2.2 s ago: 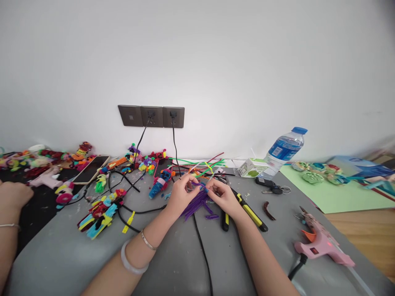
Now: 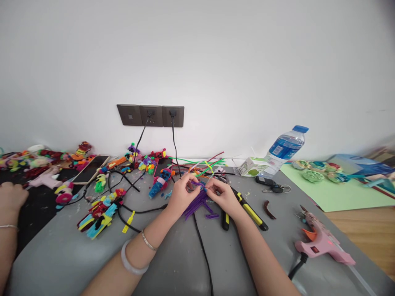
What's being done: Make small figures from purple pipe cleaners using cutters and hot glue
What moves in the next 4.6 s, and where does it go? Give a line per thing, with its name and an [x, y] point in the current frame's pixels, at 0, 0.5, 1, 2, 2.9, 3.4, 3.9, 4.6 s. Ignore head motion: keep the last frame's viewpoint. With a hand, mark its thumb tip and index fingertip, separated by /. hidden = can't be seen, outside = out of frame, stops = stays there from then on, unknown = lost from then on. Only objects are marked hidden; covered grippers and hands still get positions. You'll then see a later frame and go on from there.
left hand: [198, 186]/[197, 185] [198, 187]/[197, 185] [198, 187]/[198, 184] [197, 186]/[199, 185] [197, 185]/[197, 183] [197, 185]/[198, 184] [198, 185]/[198, 188] [200, 187]/[199, 192]

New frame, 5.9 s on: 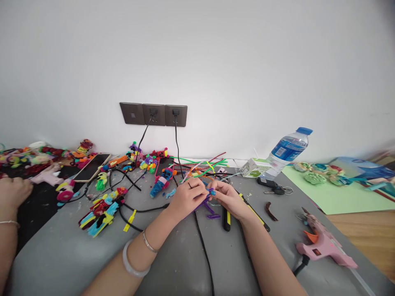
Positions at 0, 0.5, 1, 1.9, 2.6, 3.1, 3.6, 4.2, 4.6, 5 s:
left hand: [206, 191]/[206, 197] [206, 191]/[208, 195] [208, 192]/[210, 196] [207, 189]/[206, 190] [206, 191]/[205, 197] [206, 190]/[208, 196] [207, 191]/[209, 195] [205, 189]/[206, 194] [204, 189]/[206, 193] [206, 193]/[210, 189]
right hand: [211, 192]/[212, 194] [212, 189]/[214, 194] [212, 190]/[213, 194] [211, 190]/[209, 187] [211, 190]/[210, 190] [211, 189]/[211, 190] [213, 188]/[212, 191] [213, 188]/[212, 188] [212, 187]/[212, 187] [215, 183]/[215, 184]

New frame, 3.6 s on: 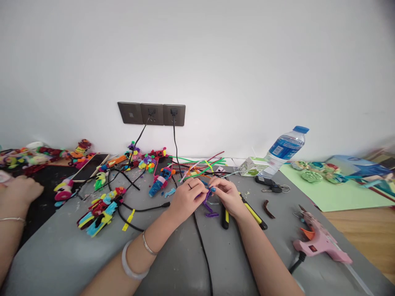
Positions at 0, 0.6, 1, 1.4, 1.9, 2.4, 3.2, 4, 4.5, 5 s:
short purple pipe cleaner: [209, 192] [208, 191] [207, 191] [205, 191] [207, 187] [205, 184] [206, 186] [206, 185] [207, 187] [207, 188]
left hand: [205, 190]/[207, 194] [203, 189]/[204, 193] [203, 188]/[204, 192] [205, 192]/[208, 188] [202, 187]/[205, 184] [200, 184]/[201, 183] [200, 187]/[203, 185] [206, 189]/[203, 186] [205, 186]/[205, 186] [209, 188]/[207, 189]
right hand: [211, 187]/[210, 190] [211, 187]/[210, 187] [211, 186]/[210, 186] [213, 182]/[213, 183] [214, 182]/[213, 184] [209, 186]/[209, 183] [208, 184]/[209, 186] [202, 191]/[206, 192] [210, 183]/[208, 181] [210, 183]/[210, 185]

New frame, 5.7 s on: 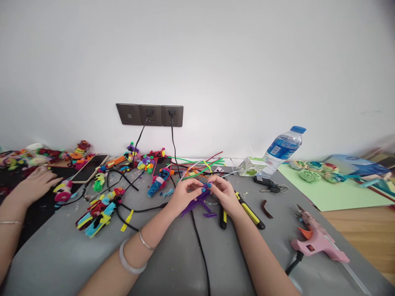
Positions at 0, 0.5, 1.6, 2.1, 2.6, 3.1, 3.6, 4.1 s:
pink hot glue gun with orange trigger: [316, 238] [316, 238] [316, 238] [316, 238] [328, 232] [308, 212] [272, 210] [248, 206]
right hand: [208, 183]/[208, 185] [208, 184]/[208, 186] [207, 183]/[207, 177] unknown

